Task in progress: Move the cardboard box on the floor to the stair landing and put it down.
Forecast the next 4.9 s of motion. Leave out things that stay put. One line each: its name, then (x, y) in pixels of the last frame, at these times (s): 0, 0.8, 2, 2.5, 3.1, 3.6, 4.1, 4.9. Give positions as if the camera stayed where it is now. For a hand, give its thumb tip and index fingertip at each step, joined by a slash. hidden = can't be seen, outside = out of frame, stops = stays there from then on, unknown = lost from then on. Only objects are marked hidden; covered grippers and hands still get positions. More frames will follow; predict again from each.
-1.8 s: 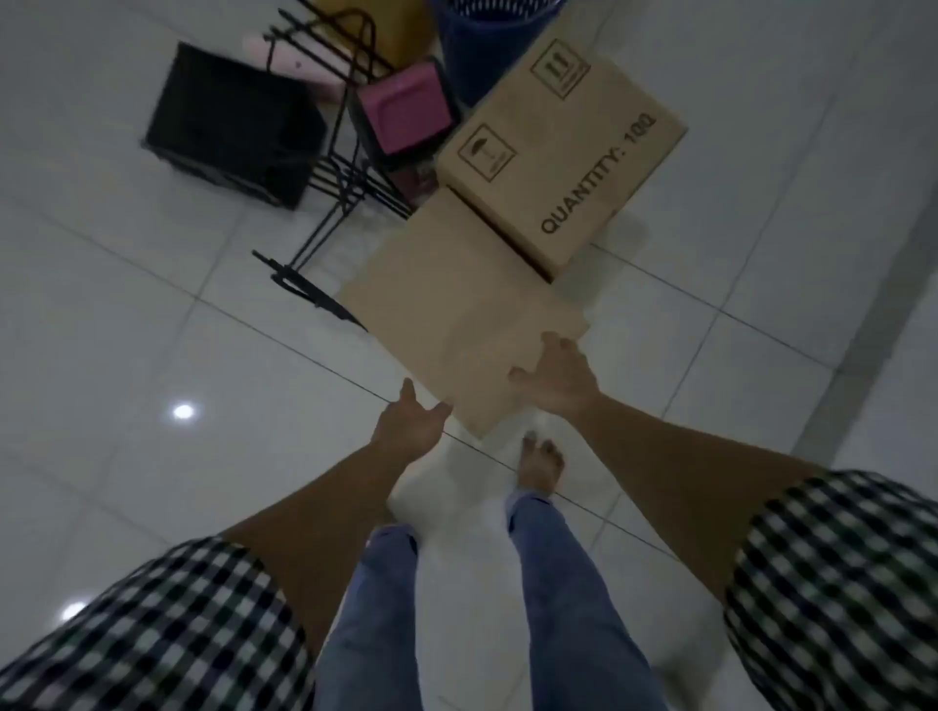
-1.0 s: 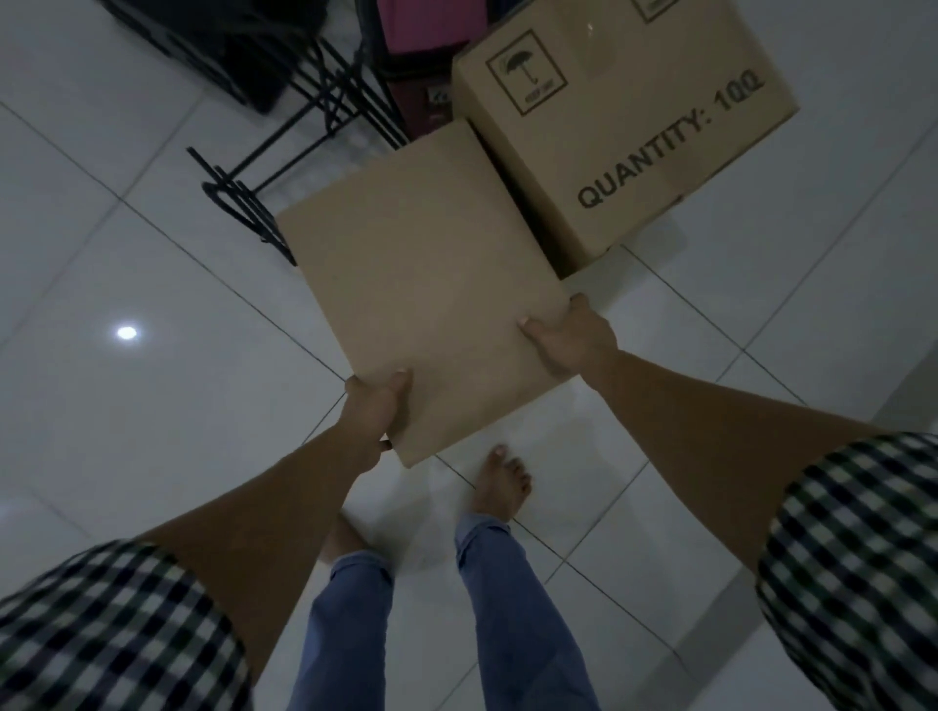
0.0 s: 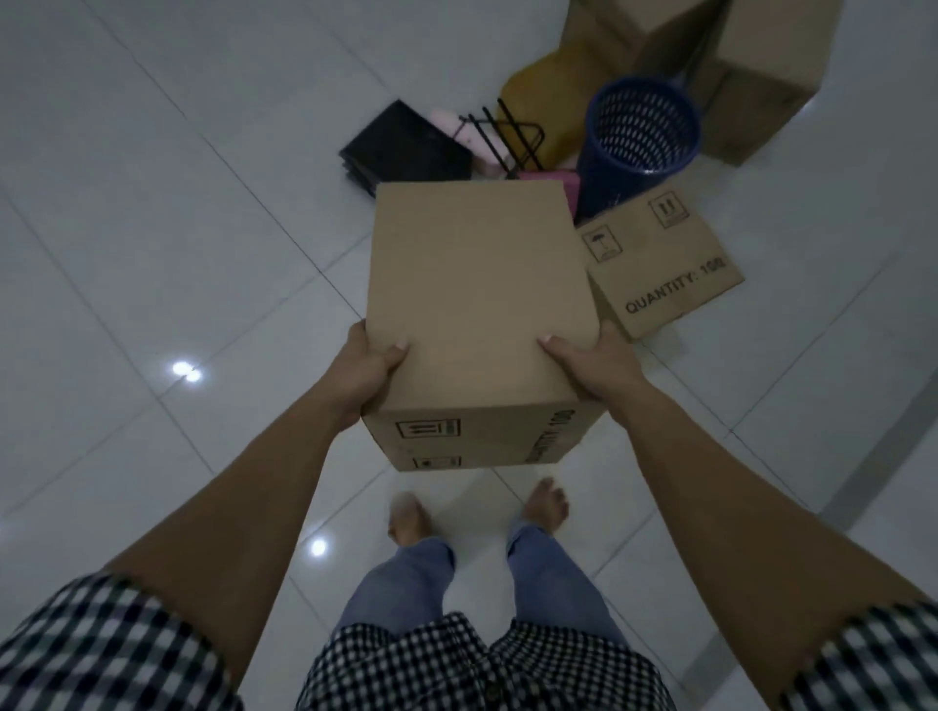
cardboard box with plain top: (481, 320) (101, 68) outside outside outside outside outside outside
left hand: (409, 331)/(384, 321) (16, 114)/(17, 122) outside outside outside outside outside outside
right hand: (538, 332)/(578, 327) (163, 13)/(246, 42) outside outside outside outside outside outside

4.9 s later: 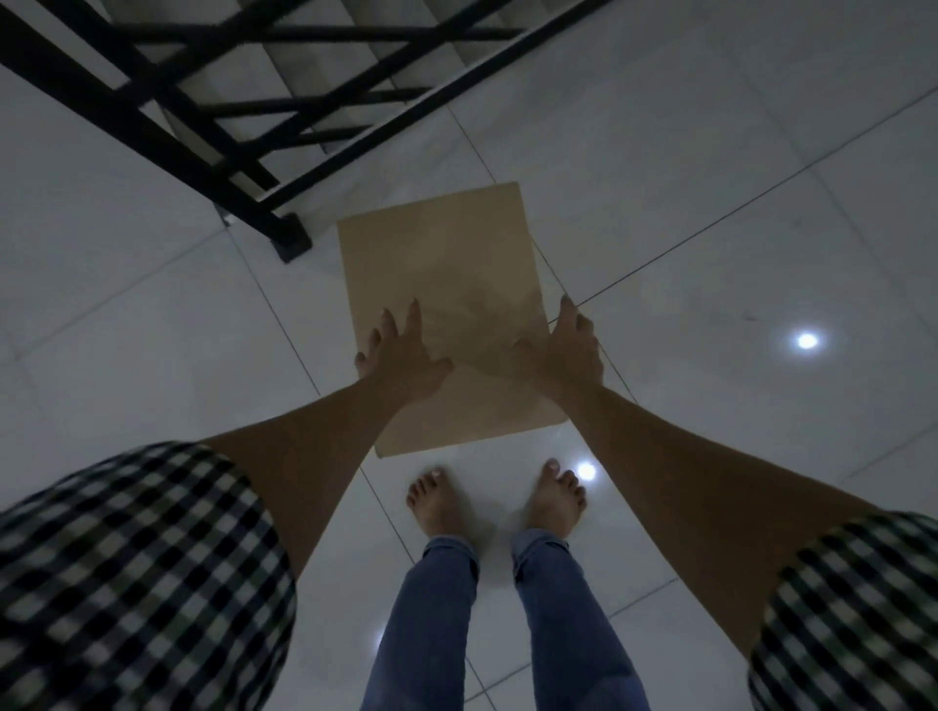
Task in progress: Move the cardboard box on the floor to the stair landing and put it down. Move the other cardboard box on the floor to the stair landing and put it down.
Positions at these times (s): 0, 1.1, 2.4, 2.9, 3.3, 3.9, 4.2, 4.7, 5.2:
cardboard box with plain top: (447, 315) (488, 378) stops

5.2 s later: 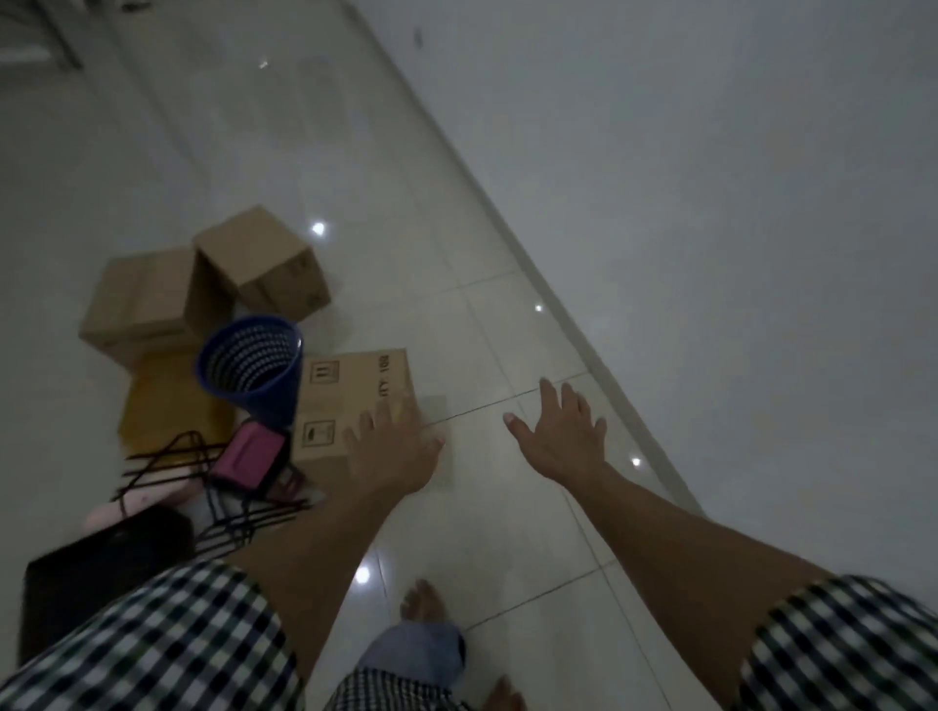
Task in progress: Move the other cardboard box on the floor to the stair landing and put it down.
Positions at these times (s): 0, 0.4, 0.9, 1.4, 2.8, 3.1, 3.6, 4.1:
cardboard box with QUANTITY: 100 printed on top: (352, 410) (352, 410) (352, 410) (359, 421) (347, 399) (306, 425) (193, 681) outside
left hand: (439, 429)/(406, 389) (354, 411)/(317, 398) (325, 408)/(285, 422) (338, 419)/(316, 453) (245, 446)/(284, 426) (240, 466)/(230, 470) outside outside
right hand: (509, 410)/(549, 377) (392, 378)/(412, 343) (349, 361)/(353, 334) (342, 363)/(334, 345) (273, 306)/(295, 337) (246, 313)/(268, 340) (78, 563)/(97, 529) outside

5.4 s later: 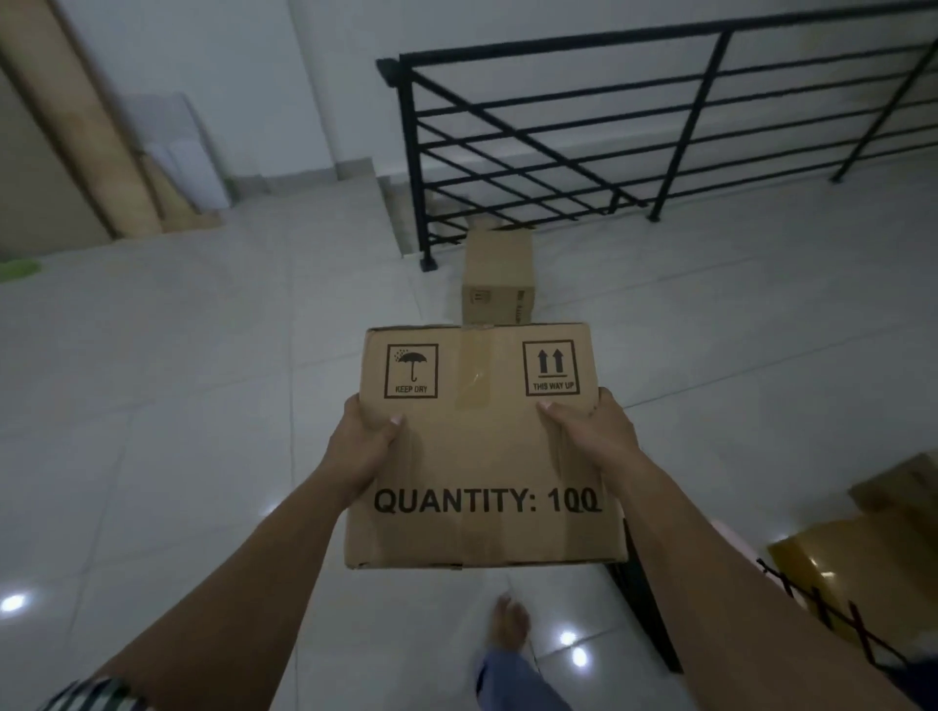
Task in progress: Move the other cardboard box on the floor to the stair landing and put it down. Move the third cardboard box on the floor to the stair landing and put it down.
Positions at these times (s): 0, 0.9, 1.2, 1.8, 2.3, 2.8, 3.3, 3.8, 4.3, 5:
cardboard box with QUANTITY: 100 printed on top: (482, 446) (581, 235) (617, 211) (626, 185) (606, 197) (583, 222) (571, 213) (570, 214) (570, 214) hidden
left hand: (400, 409)/(373, 394) (546, 167)/(533, 168) (587, 153)/(577, 152) (601, 139)/(587, 143) (584, 161)/(566, 165) (574, 187)/(555, 202) (582, 202)/(564, 205) (602, 175)/(592, 168) (657, 155)/(655, 147) (775, 218)/(797, 221)
right hand: (542, 398)/(573, 388) (631, 178)/(650, 195) (666, 153)/(682, 172) (666, 125)/(676, 140) (635, 146)/(645, 156) (603, 186)/(616, 189) (596, 198)/(605, 197) (627, 170)/(641, 164) (679, 152)/(710, 150) (766, 237)/(801, 268)

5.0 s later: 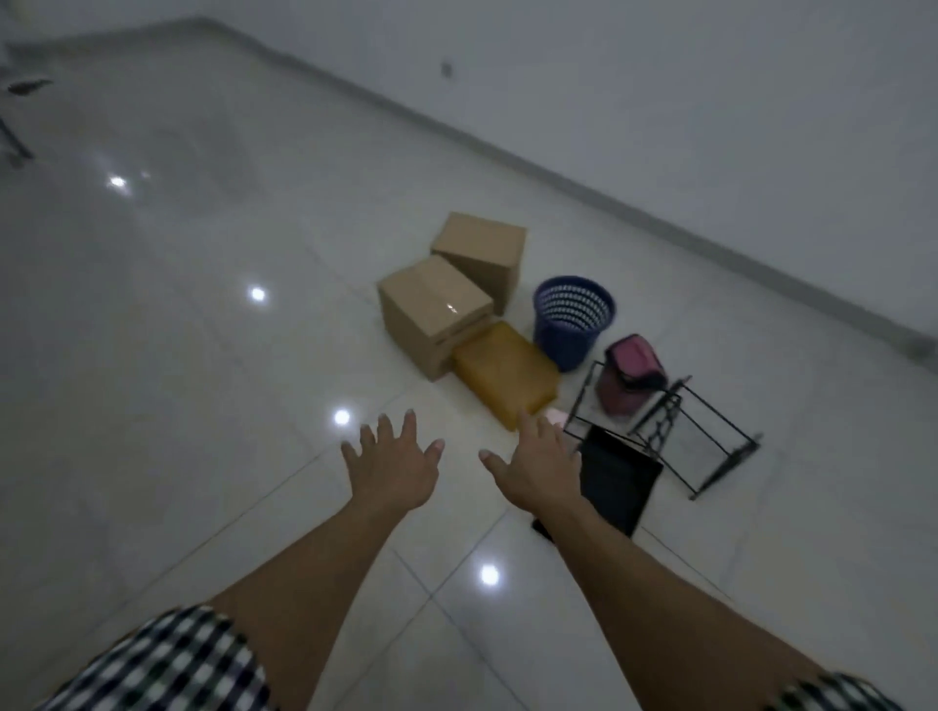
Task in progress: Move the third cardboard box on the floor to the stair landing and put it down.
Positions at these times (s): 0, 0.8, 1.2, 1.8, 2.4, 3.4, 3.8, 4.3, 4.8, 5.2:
cardboard box with taped top seam: (435, 314) (435, 314) (435, 314) (435, 314) (435, 314) (434, 323) (422, 308) (384, 236) (305, 216) (198, 257)
left hand: (439, 435)/(406, 409) (716, 482)/(678, 439) (572, 391)/(543, 370) (457, 285)/(436, 279) (420, 239)/(402, 237) (419, 307)/(400, 315) (408, 288)/(389, 296) (366, 211)/(350, 212) (288, 175)/(260, 185) (167, 213)/(131, 229)
right hand: (481, 444)/(526, 405) (762, 522)/(810, 500) (608, 398)/(647, 381) (490, 287)/(520, 273) (454, 238)/(470, 229) (462, 291)/(479, 296) (450, 270)/(466, 275) (411, 180)/(423, 188) (329, 146)/(344, 156) (211, 171)/(231, 180)

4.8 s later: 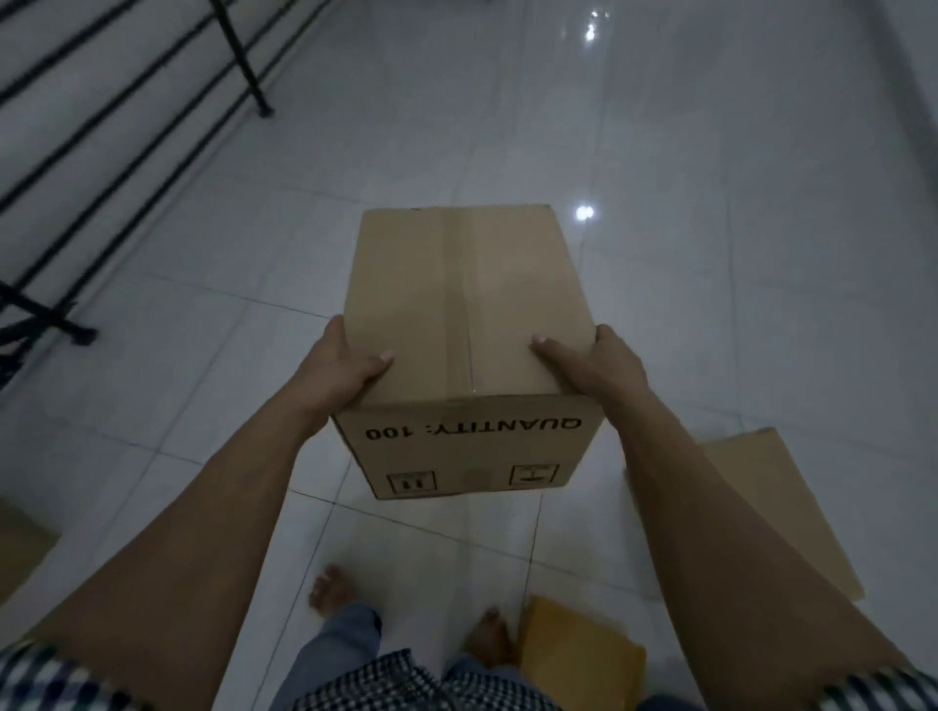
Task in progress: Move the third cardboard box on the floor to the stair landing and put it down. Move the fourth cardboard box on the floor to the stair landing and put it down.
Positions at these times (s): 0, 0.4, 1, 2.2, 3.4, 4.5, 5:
cardboard box with taped top seam: (467, 346) (222, 315) outside outside outside outside hidden
left hand: (395, 350)/(364, 318) (126, 324)/(100, 304) outside outside outside outside (124, 107)/(123, 57)
right hand: (534, 333)/(578, 340) (279, 274)/(349, 276) outside/(45, 260) outside (0, 344)/outside outside/(16, 142) (163, 114)/(215, 78)

